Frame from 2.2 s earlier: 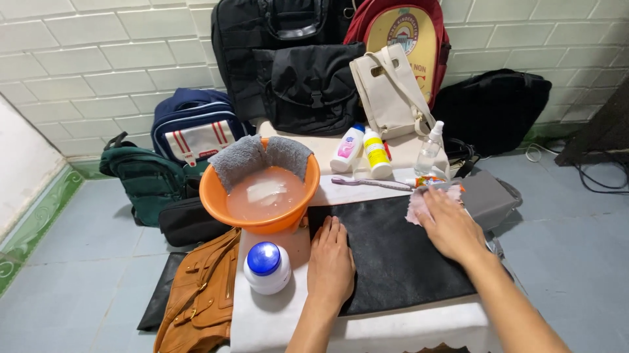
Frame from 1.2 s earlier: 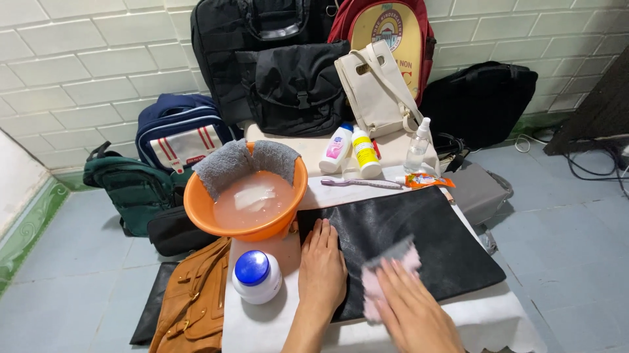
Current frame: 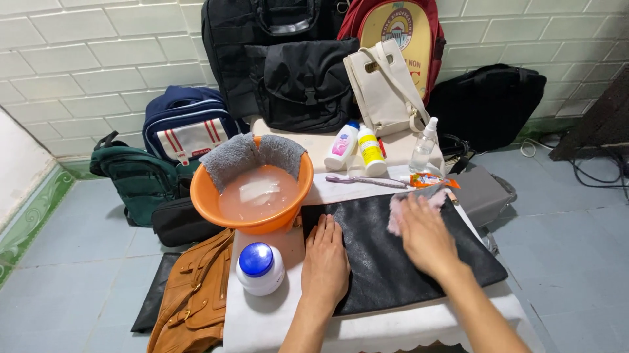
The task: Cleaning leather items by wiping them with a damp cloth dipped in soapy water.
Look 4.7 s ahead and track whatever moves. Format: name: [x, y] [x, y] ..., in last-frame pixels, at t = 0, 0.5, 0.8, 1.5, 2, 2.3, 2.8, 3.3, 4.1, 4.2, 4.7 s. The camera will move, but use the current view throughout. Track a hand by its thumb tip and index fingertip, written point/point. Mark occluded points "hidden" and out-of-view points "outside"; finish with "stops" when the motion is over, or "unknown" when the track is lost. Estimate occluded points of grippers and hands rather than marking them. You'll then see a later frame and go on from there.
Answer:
pink and grey cloth: [415, 211] [381, 246] [378, 224] [367, 214] [369, 250] [359, 223] [350, 220] [401, 287] [471, 274] [470, 270] [479, 275]
left hand: [339, 248]/[334, 224] [340, 250]/[334, 225] [340, 251]/[334, 227] [340, 251]/[335, 226] [340, 253]/[334, 226] [339, 249]/[335, 226] [355, 238]/[322, 211] [357, 238]/[329, 212] [354, 245]/[336, 221] stops
right hand: [401, 221]/[405, 199] [374, 258]/[370, 234] [364, 240]/[365, 217] [355, 226]/[358, 202] [359, 266]/[359, 239] [350, 242]/[349, 220] [340, 257]/[331, 222] [390, 316]/[392, 277] [453, 288]/[466, 262] [449, 278]/[472, 259] [468, 285]/[488, 265]

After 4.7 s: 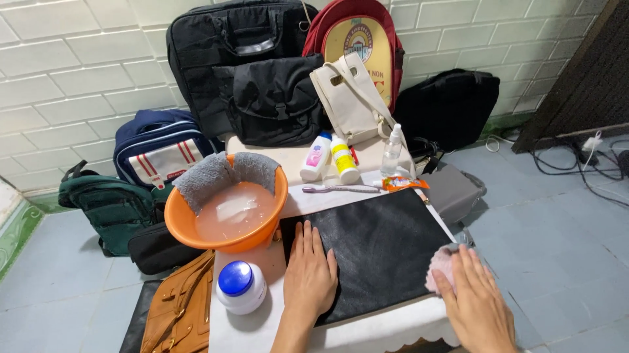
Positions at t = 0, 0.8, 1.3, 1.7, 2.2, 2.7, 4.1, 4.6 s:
pink and grey cloth: [450, 268] [416, 209] [444, 290] [413, 204] [457, 284] [413, 232] [454, 286] [506, 247]
right hand: [441, 279]/[458, 257] [396, 225]/[407, 200] [409, 317]/[435, 281] [394, 212]/[412, 190] [428, 303]/[445, 273] [380, 250]/[395, 218] [416, 301]/[445, 273] [519, 250]/[517, 253]

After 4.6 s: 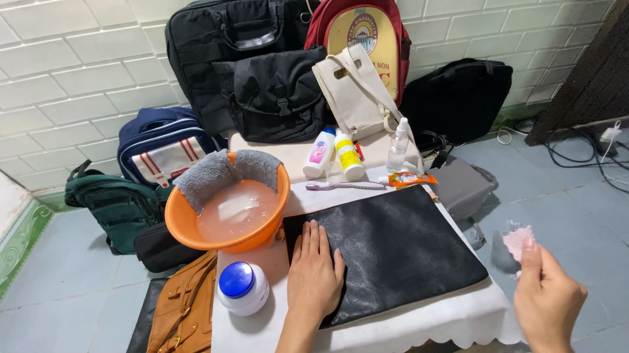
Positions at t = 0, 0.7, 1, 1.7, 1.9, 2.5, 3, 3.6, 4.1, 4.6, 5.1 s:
pink and grey cloth: [515, 246] [420, 212] [388, 284] [377, 288] [417, 222] [410, 273] [453, 273] [422, 204] [417, 204] [419, 281] [400, 301]
right hand: [529, 250]/[526, 252] [403, 229]/[419, 199] [365, 324]/[364, 277] [356, 339]/[356, 288] [392, 243]/[399, 209] [401, 300]/[393, 269] [434, 297]/[442, 261] [399, 232]/[422, 199] [381, 220]/[402, 192] [384, 315]/[396, 271] [349, 343]/[372, 293]

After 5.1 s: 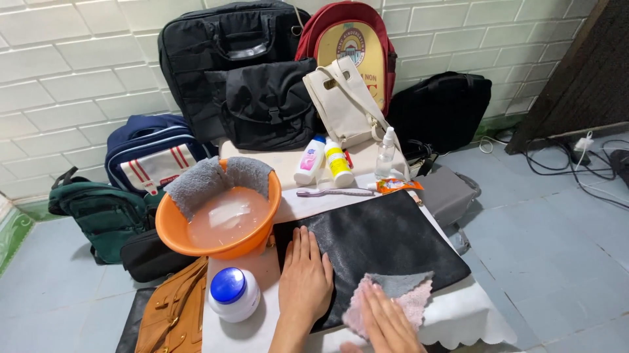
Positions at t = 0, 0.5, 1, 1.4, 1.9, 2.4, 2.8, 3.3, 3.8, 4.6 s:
pink and grey cloth: [387, 303] [379, 293] [386, 215] [352, 300] [370, 210] [373, 265] [344, 286] [336, 244] [314, 252] [435, 264]
left hand: [326, 258]/[308, 235] [323, 257]/[305, 234] [322, 258]/[304, 236] [320, 257]/[304, 234] [319, 258]/[304, 237] [306, 266]/[296, 231] [310, 250]/[293, 231] [315, 249]/[292, 230] [308, 251]/[282, 229] [309, 247]/[283, 228]
right hand: [338, 346]/[361, 296] [351, 332]/[363, 291] [357, 233]/[374, 204] [360, 295]/[353, 254] [352, 226]/[362, 199] [370, 292]/[361, 257] [313, 331]/[328, 298] [329, 278]/[320, 239] [308, 298]/[294, 281] [422, 287]/[422, 256]

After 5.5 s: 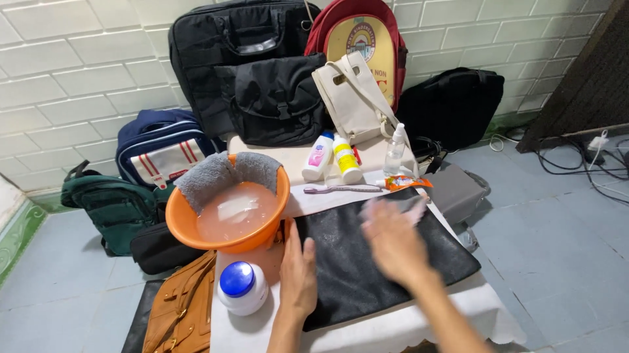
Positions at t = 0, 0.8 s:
pink and grey cloth: [395, 214] [408, 226]
right hand: [368, 227]/[374, 204] [386, 240]/[398, 211]

